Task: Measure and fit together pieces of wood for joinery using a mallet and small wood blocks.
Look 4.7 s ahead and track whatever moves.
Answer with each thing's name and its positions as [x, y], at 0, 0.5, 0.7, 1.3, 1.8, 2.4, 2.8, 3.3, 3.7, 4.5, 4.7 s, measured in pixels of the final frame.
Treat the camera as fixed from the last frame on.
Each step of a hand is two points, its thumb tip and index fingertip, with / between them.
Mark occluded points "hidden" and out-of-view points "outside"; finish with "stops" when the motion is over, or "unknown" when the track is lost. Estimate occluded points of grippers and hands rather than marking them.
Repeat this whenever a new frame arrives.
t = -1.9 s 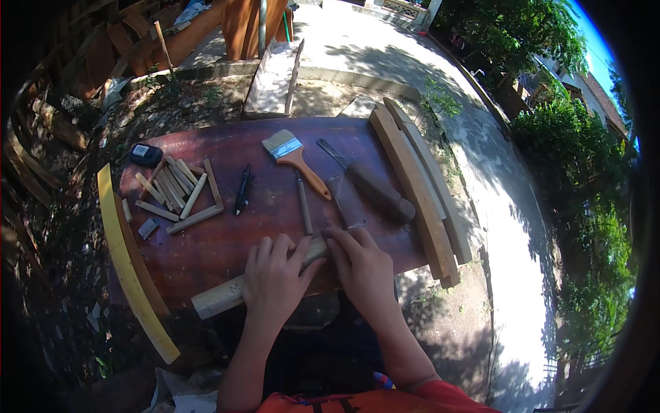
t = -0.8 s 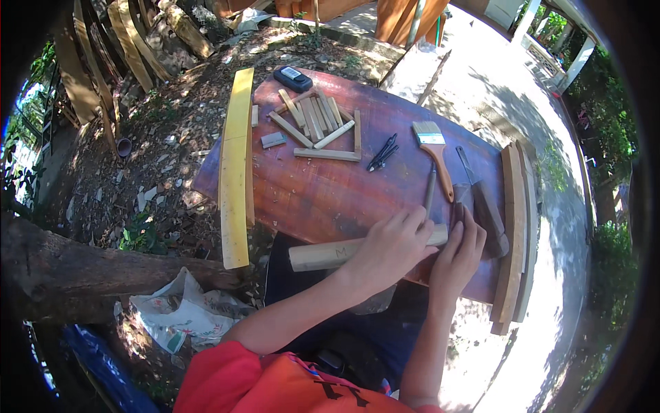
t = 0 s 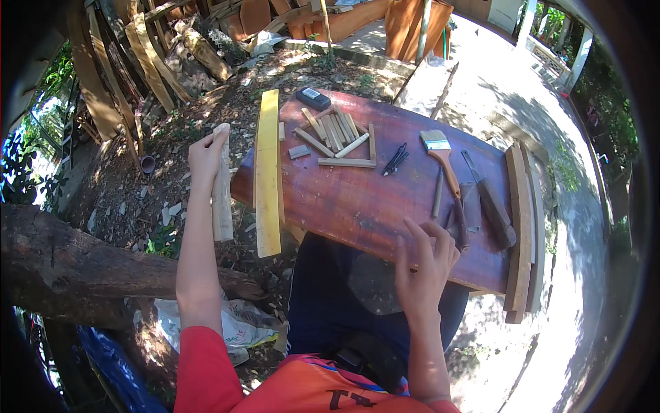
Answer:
wide pale wooden plank: [222, 184] [249, 174] [255, 178] [255, 178] [255, 178] [255, 178] [255, 178] [255, 178] [255, 178] [255, 178] hidden
small square wooden stick: [313, 123] [313, 123] [313, 123] [346, 169] [380, 221] [401, 230] [418, 205] [415, 218] [417, 225] [400, 206] [401, 209]
left hand: [230, 126]/[225, 133] [243, 123]/[256, 132] [231, 120]/[238, 121] [307, 127]/[313, 119] [391, 226]/[391, 211] [418, 227]/[418, 219] [427, 187]/[425, 190] [421, 202]/[421, 205] [417, 200]/[423, 205] [407, 195]/[412, 170] [414, 207]/[416, 174]
right hand: [412, 241]/[421, 217] [360, 250]/[360, 232] [360, 252]/[360, 237] [383, 252]/[389, 234] [407, 243]/[437, 203] [437, 241]/[450, 218] [440, 249]/[455, 222] [414, 264]/[431, 229] [416, 257]/[436, 227] [425, 257]/[432, 236] [430, 251]/[433, 236]

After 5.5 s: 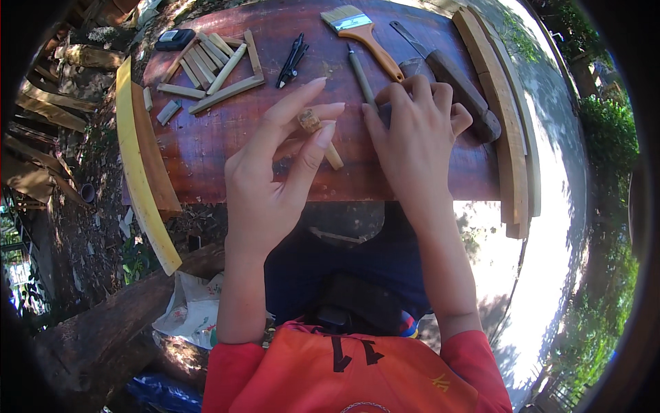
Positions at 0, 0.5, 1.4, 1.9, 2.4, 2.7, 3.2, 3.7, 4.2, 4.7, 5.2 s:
small square wooden stick: [322, 139] [333, 144] [344, 130] [337, 129] [343, 128] [334, 124] [333, 130] [330, 130] [306, 123] [370, 105] [322, 130]
slim grey-brown pointed hand tool: [363, 83] [439, 138] [366, 142] [357, 149] [358, 149] [351, 147] [356, 146] [355, 141] [416, 154] [416, 145] [380, 152]
left hand: [326, 133]/[319, 85] [336, 133]/[335, 86] [349, 140]/[349, 82] [341, 141]/[350, 86] [341, 138]/[349, 91] [334, 133]/[343, 90] [335, 139]/[342, 96] [333, 139]/[339, 96] [282, 145]/[271, 108] [326, 166]/[304, 137] [350, 152]/[341, 118]
right hand: [379, 109]/[397, 108] [473, 101]/[452, 79] [412, 104]/[394, 139] [408, 111]/[394, 141] [419, 111]/[404, 141] [395, 108]/[386, 139] [415, 112]/[399, 140] [417, 113]/[400, 142] [411, 104]/[395, 128] [412, 85]/[396, 85] [347, 144]/[348, 122]

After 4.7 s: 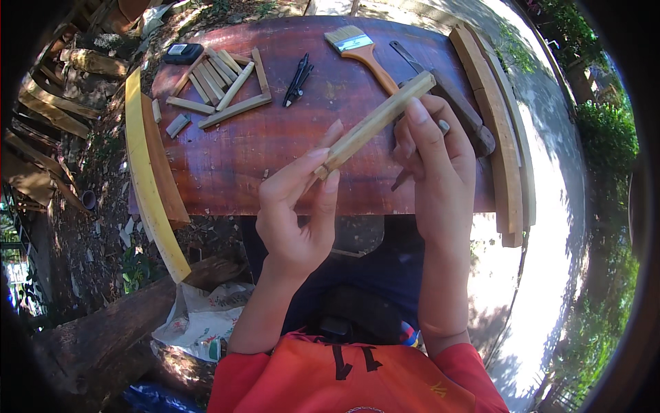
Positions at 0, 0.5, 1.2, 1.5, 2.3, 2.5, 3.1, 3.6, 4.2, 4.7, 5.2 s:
small square wooden stick: [375, 124] [331, 146] [324, 129] [316, 136] [329, 149] [329, 131] [335, 141] stops
slim grey-brown pointed hand tool: [418, 160] [383, 167] [407, 165] [406, 165] [386, 166] [372, 145] [351, 150] [356, 147] [366, 144] [355, 147] [361, 147]
left hand: [334, 179]/[315, 153] [356, 167]/[348, 135] [347, 128]/[347, 108] [346, 129]/[352, 112] [316, 106]/[362, 118] [309, 84]/[360, 84] [323, 96]/[379, 98] [319, 98]/[377, 99] [319, 98]/[373, 101] [316, 98]/[370, 101] [319, 97]/[374, 106]
right hand: [414, 105]/[399, 105] [355, 160]/[356, 139] [427, 135]/[405, 173] [425, 137]/[404, 175] [427, 137]/[407, 164] [412, 112]/[397, 138] [402, 106]/[385, 142] [412, 111]/[394, 148] [412, 108]/[398, 142] [397, 110]/[367, 139] [398, 117]/[386, 147]

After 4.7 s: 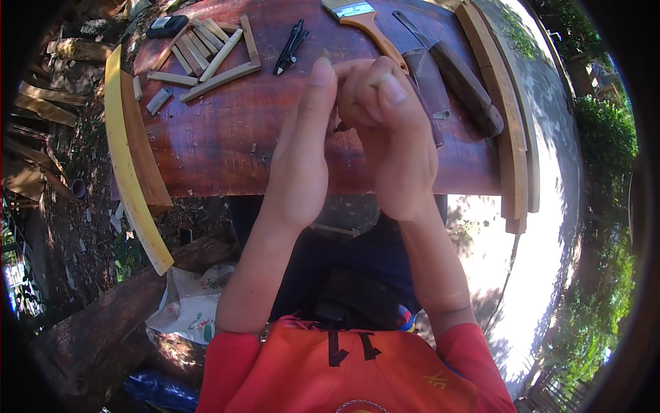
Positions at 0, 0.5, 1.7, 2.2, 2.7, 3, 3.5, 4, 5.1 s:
slim grey-brown pointed hand tool: [356, 120] [363, 119] [369, 115] [363, 119] [362, 117] [364, 111] [362, 107] [358, 96] [358, 111]
left hand: [309, 63]/[370, 71] [313, 62]/[375, 76] [312, 66]/[370, 77] [314, 65]/[370, 73] [322, 61]/[370, 96] [319, 58]/[353, 88] [321, 57]/[362, 100] [333, 52]/[382, 92] [319, 55]/[379, 88]
right hand: [408, 78]/[369, 111] [409, 86]/[391, 120] [413, 80]/[393, 114] [406, 80]/[388, 114] [405, 80]/[387, 111] [402, 65]/[371, 106] [401, 63]/[365, 90] [373, 52]/[383, 12] [372, 72]/[356, 63]

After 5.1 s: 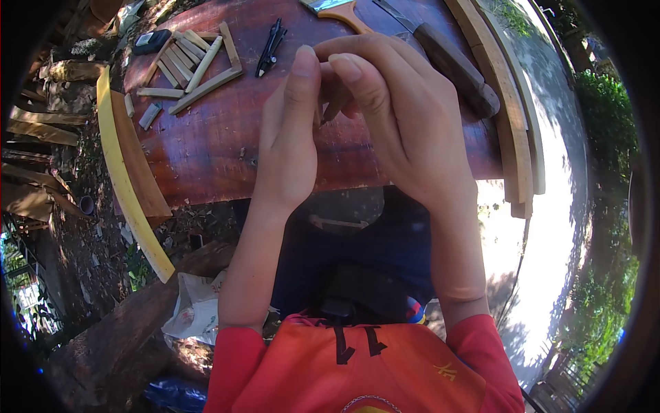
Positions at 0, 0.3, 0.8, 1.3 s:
left hand: [288, 52]/[361, 77] [283, 53]/[362, 77] [279, 55]/[354, 83] [290, 64]/[354, 98]
right hand: [341, 62]/[328, 55] [338, 70]/[322, 54] [334, 85]/[315, 52] [338, 72]/[320, 21]

